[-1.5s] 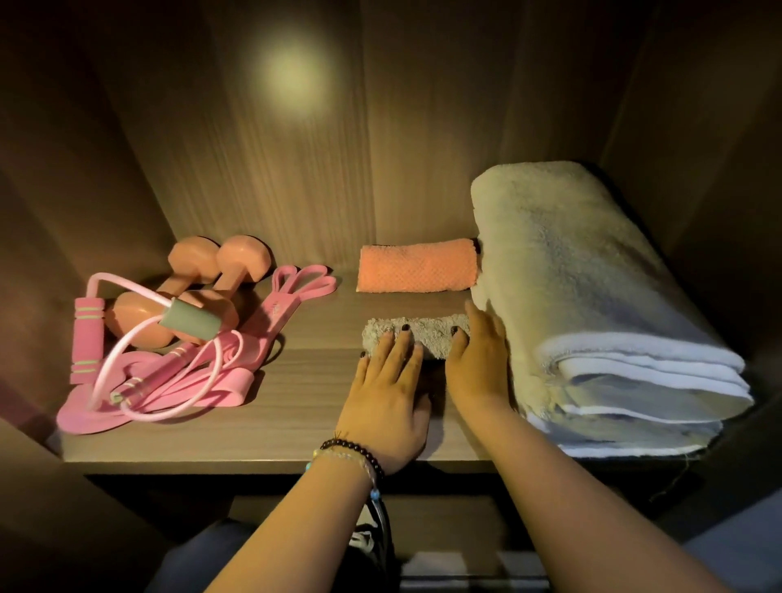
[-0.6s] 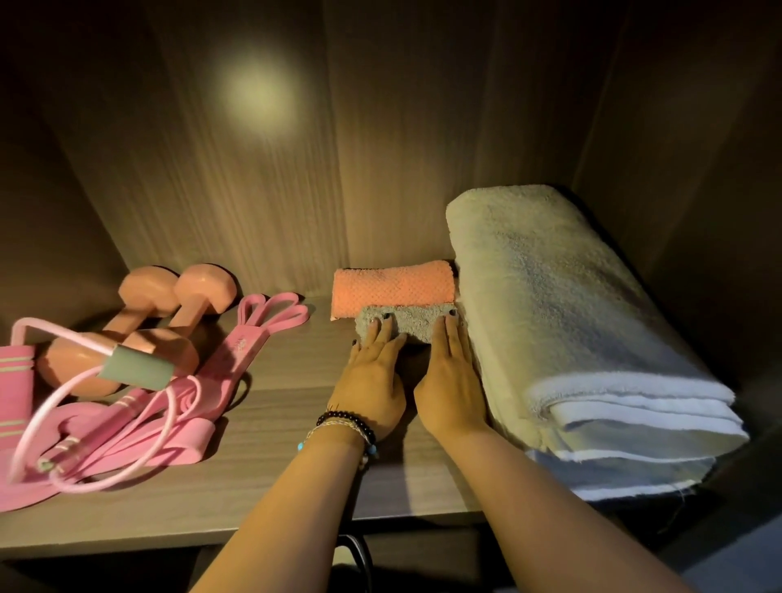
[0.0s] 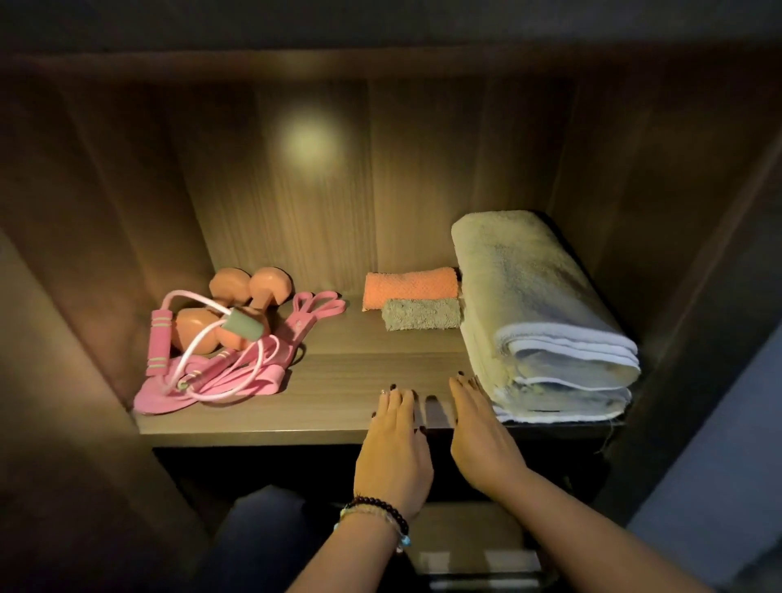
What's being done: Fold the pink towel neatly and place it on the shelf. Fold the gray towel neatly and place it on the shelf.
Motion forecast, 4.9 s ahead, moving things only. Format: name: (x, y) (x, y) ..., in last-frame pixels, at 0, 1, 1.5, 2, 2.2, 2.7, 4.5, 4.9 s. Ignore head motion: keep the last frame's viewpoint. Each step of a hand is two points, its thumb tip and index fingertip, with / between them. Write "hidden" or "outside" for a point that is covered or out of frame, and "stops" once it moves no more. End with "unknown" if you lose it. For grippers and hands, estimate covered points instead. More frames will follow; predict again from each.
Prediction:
left hand: (417, 421)/(403, 379) (754, 505)/(748, 393) outside outside outside outside outside unknown
right hand: (465, 423)/(456, 366) outside outside outside outside outside outside unknown

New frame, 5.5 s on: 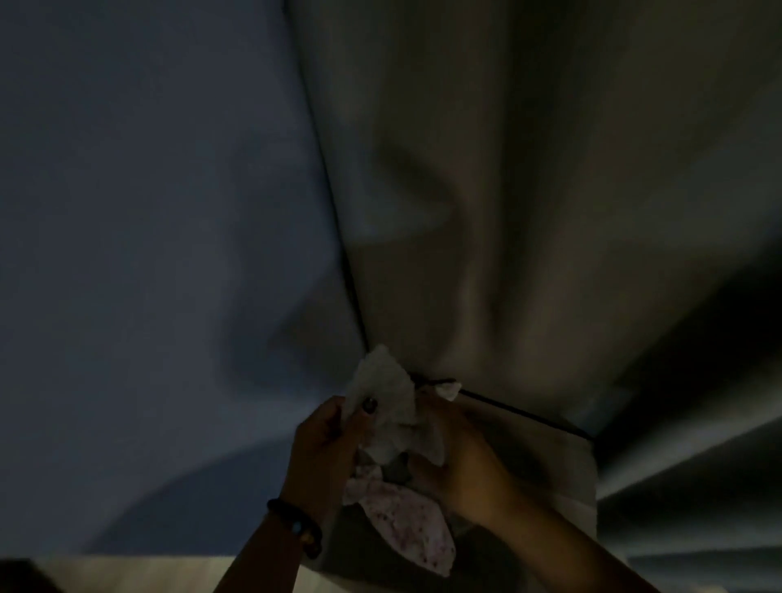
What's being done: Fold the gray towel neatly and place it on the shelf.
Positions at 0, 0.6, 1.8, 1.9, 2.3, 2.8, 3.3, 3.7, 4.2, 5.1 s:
gray textured towel: (385, 397) (395, 485) outside outside outside hidden hidden outside outside outside
gray textured towel: (422, 440) (433, 456) (443, 469) (455, 491) outside outside outside outside outside outside
left hand: (368, 408)/(370, 426) (402, 499)/(395, 506) outside outside outside unknown
right hand: (404, 450)/(403, 400) (487, 512)/(483, 490) (499, 461)/(503, 468) (490, 491)/(489, 496) outside unknown

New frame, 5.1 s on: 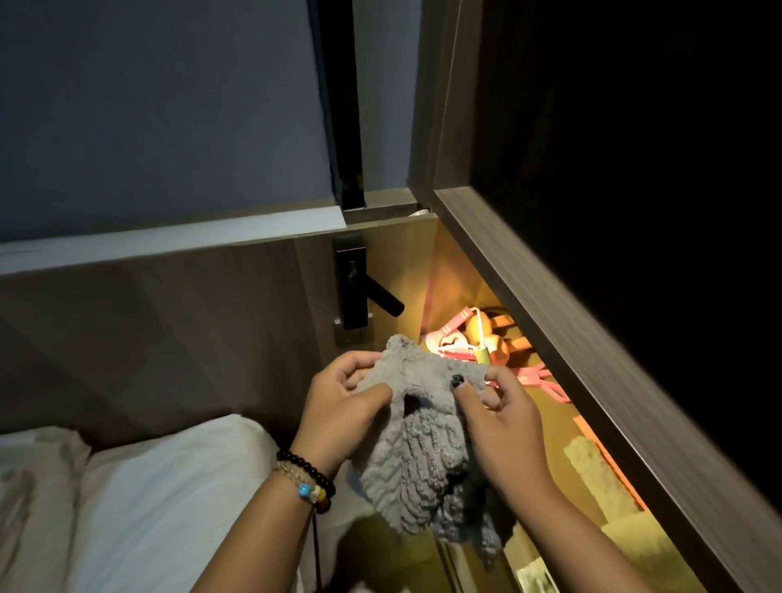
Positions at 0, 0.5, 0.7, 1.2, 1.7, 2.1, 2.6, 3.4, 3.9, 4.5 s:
gray textured towel: (397, 434) (437, 365) (441, 379) (422, 478) (321, 549) (307, 573) outside (468, 555) (468, 501) (413, 511)
gray textured towel: (458, 483) (463, 412) (443, 422) (393, 521) outside outside outside outside outside outside
left hand: (393, 388)/(395, 361) (441, 341)/(442, 335) (454, 349)/(454, 343) (436, 451)/(448, 432) (367, 517)/(366, 507) (320, 569)/(354, 542) (424, 591)/(427, 570) (498, 488)/(506, 486) (503, 439)/(514, 423) (399, 482)/(401, 479)
right hand: (458, 384)/(459, 383) (476, 345)/(470, 328) (470, 372)/(465, 354) (462, 478)/(451, 463) (360, 552)/(353, 550) (351, 574)/(339, 564) outside outside/(531, 592) (550, 525)/(559, 524) (426, 562)/(419, 552)

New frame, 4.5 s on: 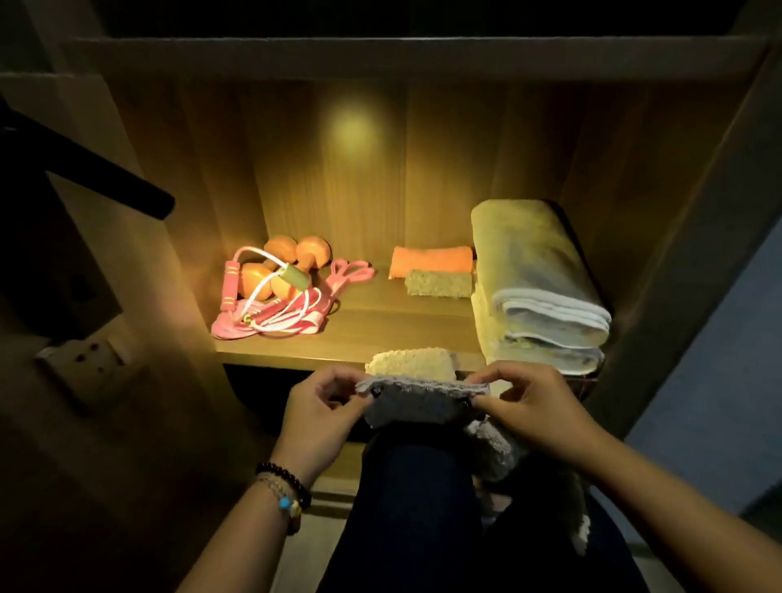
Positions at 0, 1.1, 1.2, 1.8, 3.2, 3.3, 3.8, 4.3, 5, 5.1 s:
gray textured towel: (415, 388) (408, 467) (405, 466) (412, 459) (402, 458) (401, 464) (399, 453) (403, 459) (402, 478) (401, 473)
gray textured towel: (519, 471) (558, 560) (548, 553) (555, 546) (557, 541) (557, 540) (557, 541) (556, 539) (518, 552) (514, 556)
left hand: (372, 397)/(372, 386) (363, 489)/(354, 466) (360, 490)/(368, 470) (385, 499)/(390, 478) (390, 491)/(393, 471) (385, 488)/(382, 477) (385, 461)/(362, 460) (372, 489)/(390, 473) (383, 491)/(371, 474) (385, 489)/(373, 471)
right hand: (473, 401)/(464, 392) (447, 501)/(444, 489) (445, 515)/(432, 499) (451, 505)/(440, 480) (432, 499)/(422, 480) (430, 501)/(427, 492) (421, 466)/(447, 466) (431, 518)/(427, 460) (434, 495)/(435, 490) (437, 484)/(445, 477)

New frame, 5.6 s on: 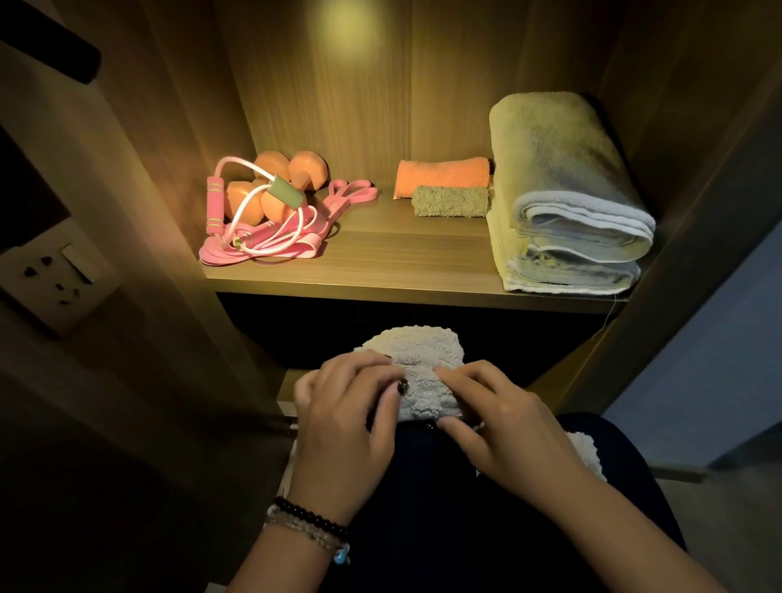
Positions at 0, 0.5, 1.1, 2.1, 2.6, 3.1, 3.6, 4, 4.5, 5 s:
gray textured towel: (413, 377) (423, 399) (437, 379) (438, 245) (450, 212) stops
gray textured towel: (583, 456) (511, 476) (510, 467) (492, 360) (449, 327) (450, 338) (469, 327) (470, 311) (472, 366) (493, 319)
left hand: (399, 388)/(402, 370) (399, 416)/(394, 391) (410, 359)/(406, 365) (426, 239)/(408, 241) (434, 216)/(417, 224) (445, 203)/(411, 197) (414, 192)/(409, 185) (446, 258)/(453, 233) (460, 274)/(454, 271) (403, 282)/(394, 277)
right hand: (438, 420)/(434, 366) (449, 431)/(450, 361) (452, 358)/(471, 384) (466, 237)/(486, 235) (450, 282)/(457, 271) (449, 278)/(459, 264) (475, 226)/(463, 239) (475, 138)/(445, 182) (521, 306)/(527, 296) (572, 267)/(583, 271)

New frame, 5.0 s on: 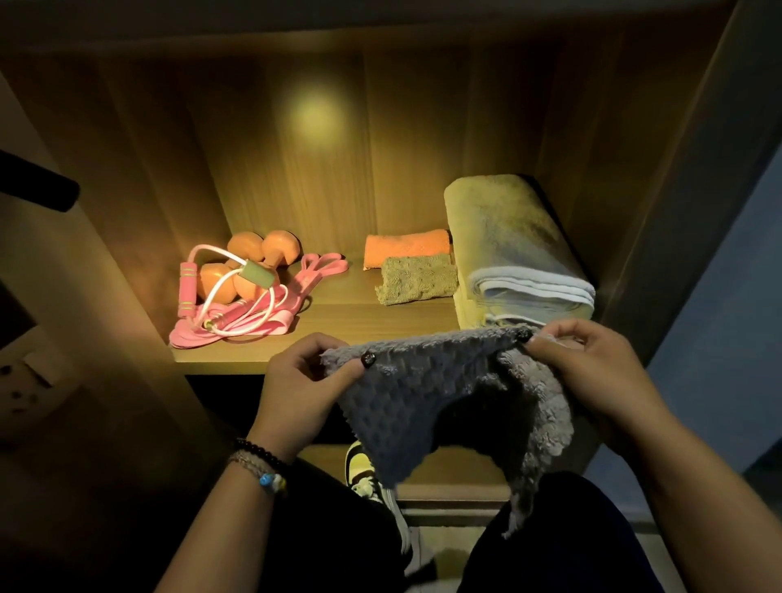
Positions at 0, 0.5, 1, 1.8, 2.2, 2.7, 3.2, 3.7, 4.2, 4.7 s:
gray textured towel: (452, 397) (434, 441) (433, 495) (440, 460) (396, 387) (356, 286) (370, 433) (374, 463) (365, 462) (365, 464)
left hand: (366, 366)/(355, 362) (406, 406)/(412, 384) (412, 414)/(422, 397) (412, 390)/(420, 366) (358, 304)/(365, 289) (301, 253)/(298, 239) (317, 503)/(325, 500) (314, 511)/(311, 513) (312, 519)/(334, 501) (328, 513)/(335, 513)
right hand: (519, 343)/(529, 346) (483, 422)/(454, 403) (467, 434)/(479, 438) (473, 417)/(483, 418) (452, 330)/(458, 336) (415, 266)/(405, 271) (438, 494)/(432, 488) (432, 491)/(434, 489) (427, 518)/(405, 491) (422, 493)/(409, 493)

